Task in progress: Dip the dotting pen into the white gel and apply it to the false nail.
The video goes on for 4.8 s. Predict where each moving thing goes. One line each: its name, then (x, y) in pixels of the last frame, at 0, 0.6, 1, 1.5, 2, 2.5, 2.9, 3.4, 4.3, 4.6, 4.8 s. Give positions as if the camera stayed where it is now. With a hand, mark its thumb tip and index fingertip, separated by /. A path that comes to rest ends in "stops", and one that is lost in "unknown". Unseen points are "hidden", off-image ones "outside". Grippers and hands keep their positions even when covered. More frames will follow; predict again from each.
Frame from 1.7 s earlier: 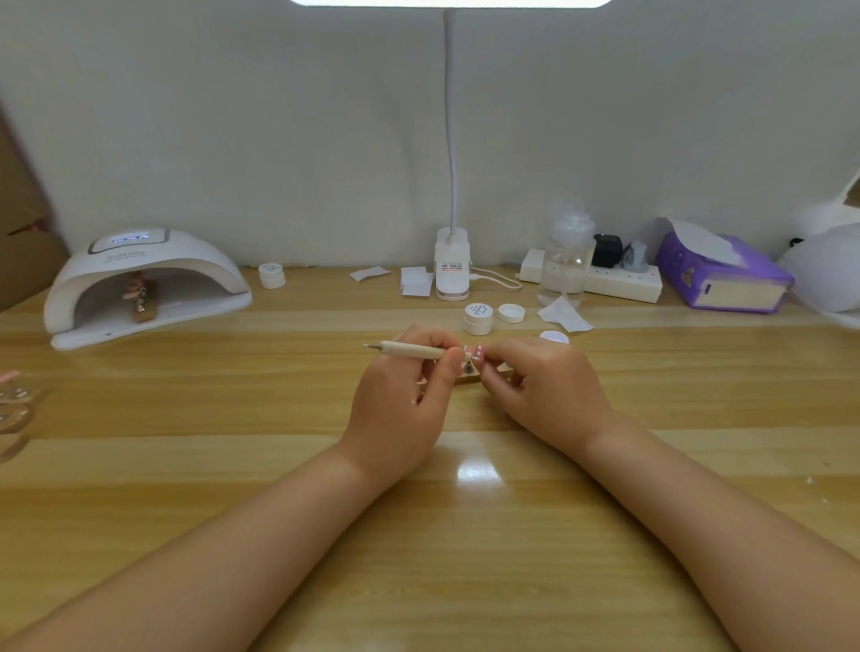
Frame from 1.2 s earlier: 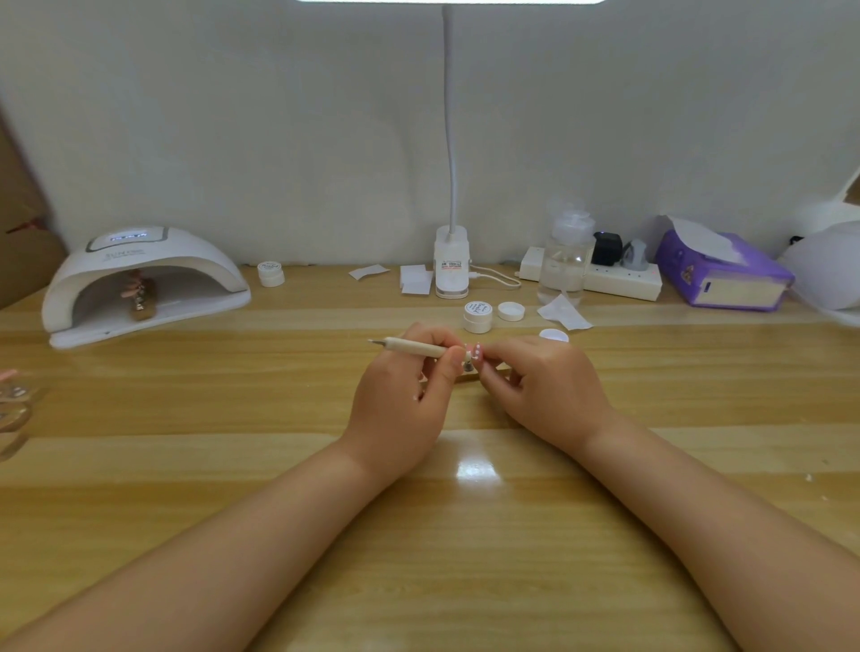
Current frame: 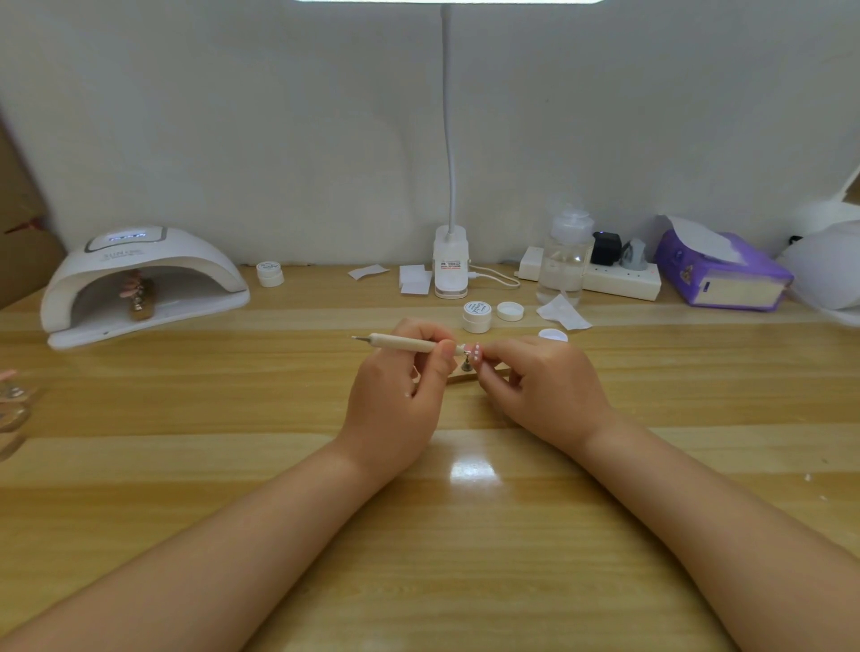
cream dotting pen: (411, 344) (416, 348) (395, 339) (401, 340) (398, 339) (393, 336) (388, 334) (389, 334) stops
open white gel jar: (552, 336) (552, 336) (552, 336) (552, 336) (552, 336) (552, 336) (545, 341) (477, 357) (468, 369) stops
left hand: (450, 340)/(458, 344) (458, 345)/(467, 350) (437, 328)/(448, 332) (441, 329)/(450, 337) (438, 329)/(448, 335) (432, 327)/(442, 334) (427, 325)/(436, 328) (431, 325)/(433, 337) (441, 335)/(445, 350) (433, 325)/(439, 338) (439, 331)/(444, 334)
right hand: (480, 359)/(478, 364) (482, 359)/(479, 362) (487, 353)/(481, 353) (494, 349)/(499, 368) (492, 349)/(518, 375) (533, 348)/(568, 326) (536, 344)/(558, 347) (474, 376)/(505, 350) (467, 386)/(495, 361) stops

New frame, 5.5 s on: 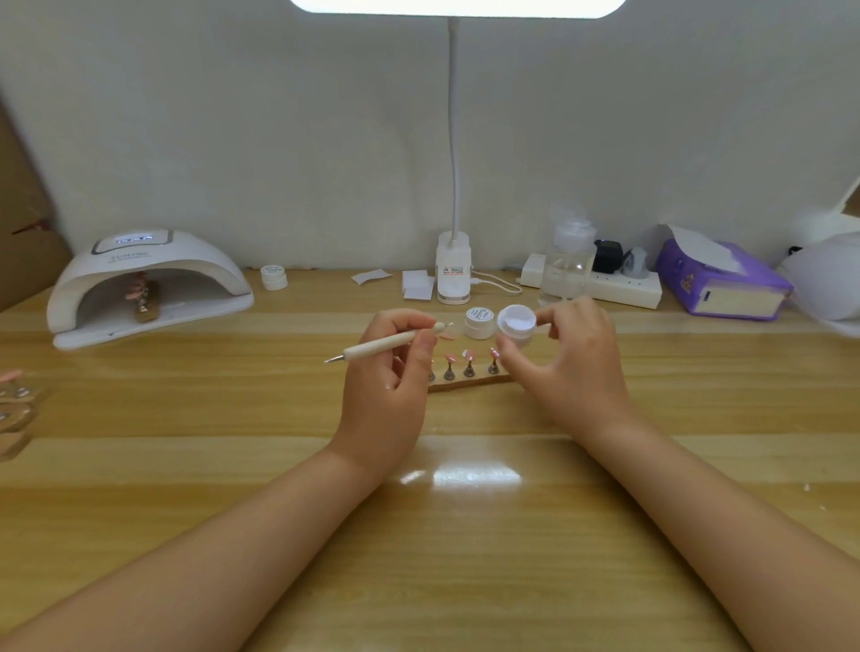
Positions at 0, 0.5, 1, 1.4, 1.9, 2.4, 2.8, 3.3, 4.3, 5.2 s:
open white gel jar: (516, 324) (547, 352) (548, 348) stops
left hand: (432, 328)/(439, 321) (433, 332)/(440, 328) (434, 332)/(441, 329) (436, 333)/(442, 329) (440, 335)/(446, 333) (431, 334)/(440, 335) (440, 339)/(446, 346) (440, 339)/(448, 346) (440, 339)/(448, 346) (441, 332)/(447, 337)
right hand: (502, 341)/(533, 331) (540, 353)/(565, 369) (472, 356)/(490, 367) (467, 355)/(476, 368) (467, 352)/(472, 367) (461, 365)/(462, 377) stops

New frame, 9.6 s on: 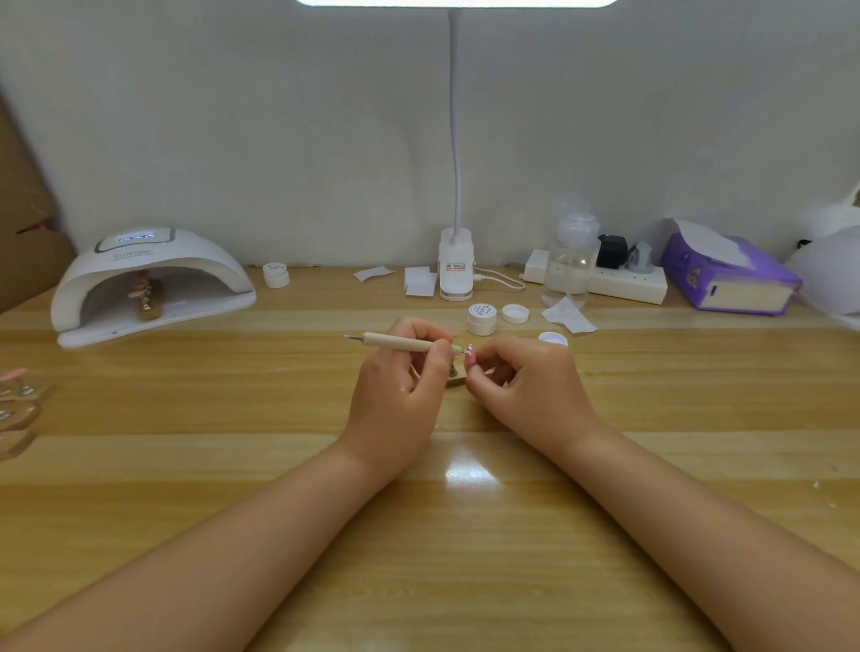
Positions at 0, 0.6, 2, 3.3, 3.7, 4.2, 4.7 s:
left hand: (446, 339)/(454, 345) (445, 336)/(453, 343) (445, 342)/(456, 347) (431, 328)/(438, 326) stops
right hand: (468, 363)/(467, 366) (468, 362)/(468, 365) (469, 360)/(469, 365) (472, 349)/(465, 351) (476, 356)/(470, 367) (486, 336)/(500, 344) (533, 359)/(554, 335)

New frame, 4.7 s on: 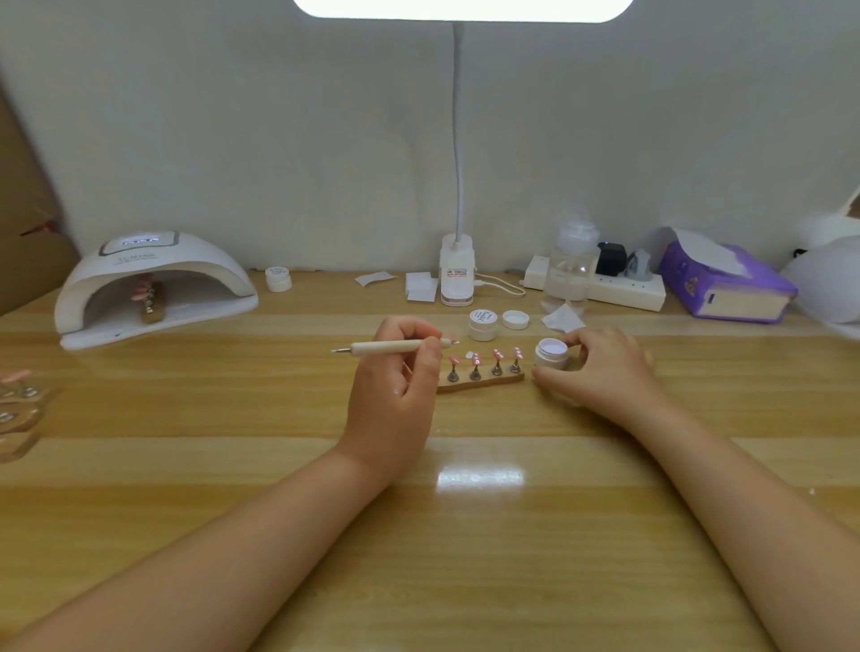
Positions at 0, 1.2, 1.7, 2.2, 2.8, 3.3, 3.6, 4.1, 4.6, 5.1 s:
cream dotting pen: (396, 345) (411, 350) (420, 352) (404, 347) (405, 356) (399, 354) (397, 351) stops
open white gel jar: (551, 354) (483, 366) (480, 369) (480, 368) (480, 368) (574, 341) (568, 358) stops
left hand: (435, 335)/(445, 337) (452, 348)/(457, 360) (457, 351)/(461, 363) (446, 339)/(453, 347) (449, 335)/(454, 327) (442, 333)/(449, 327) (436, 335)/(446, 327) (431, 332)/(439, 325) (438, 335)/(444, 329) (436, 337)/(445, 343)
right hand: (533, 365)/(554, 341) (479, 384)/(503, 357) (479, 384)/(502, 359) (473, 383)/(501, 361) (467, 385)/(496, 363) (559, 349)/(583, 341) (555, 365)/(575, 353) (475, 366)/(507, 387) (471, 360)/(470, 366) (475, 358)/(470, 357)

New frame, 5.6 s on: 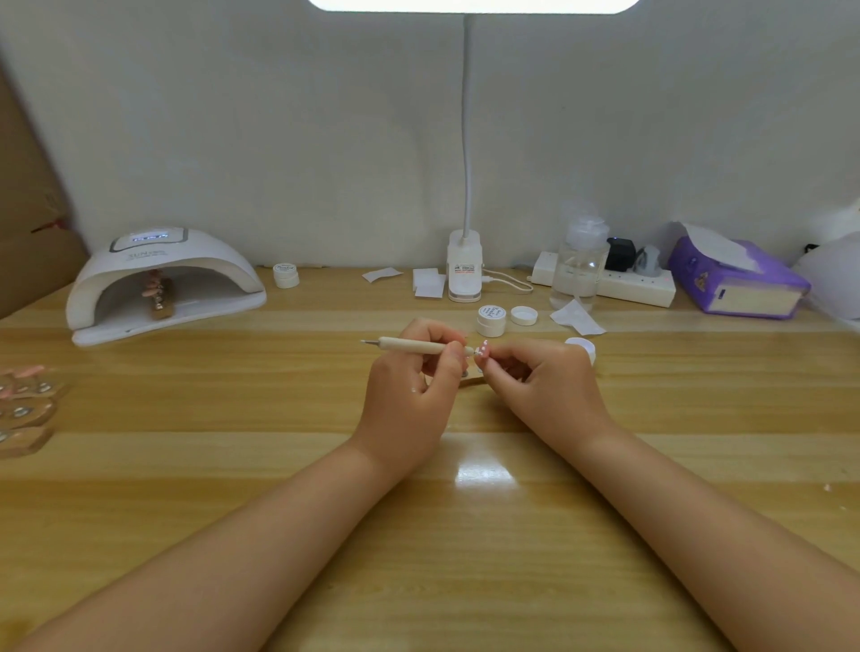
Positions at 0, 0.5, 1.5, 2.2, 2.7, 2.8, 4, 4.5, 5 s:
cream dotting pen: (419, 347) (421, 346) (422, 346) (422, 347) (417, 344) (418, 345) (412, 341) (403, 338) (401, 338)
left hand: (460, 341)/(470, 345) (458, 342)/(469, 347) (460, 342)/(471, 347) (459, 341)/(471, 347) (456, 337)/(466, 342) (455, 338)/(467, 342) (448, 331)/(457, 328) (440, 328)/(447, 322) (437, 325)/(443, 322)
right hand: (481, 355)/(474, 355) (480, 357)/(475, 360) (480, 358)/(475, 361) (480, 356)/(475, 361) (480, 356)/(476, 359) (480, 356)/(476, 359) (481, 356)/(483, 364) (468, 365)/(480, 379) (457, 364)/(462, 377)

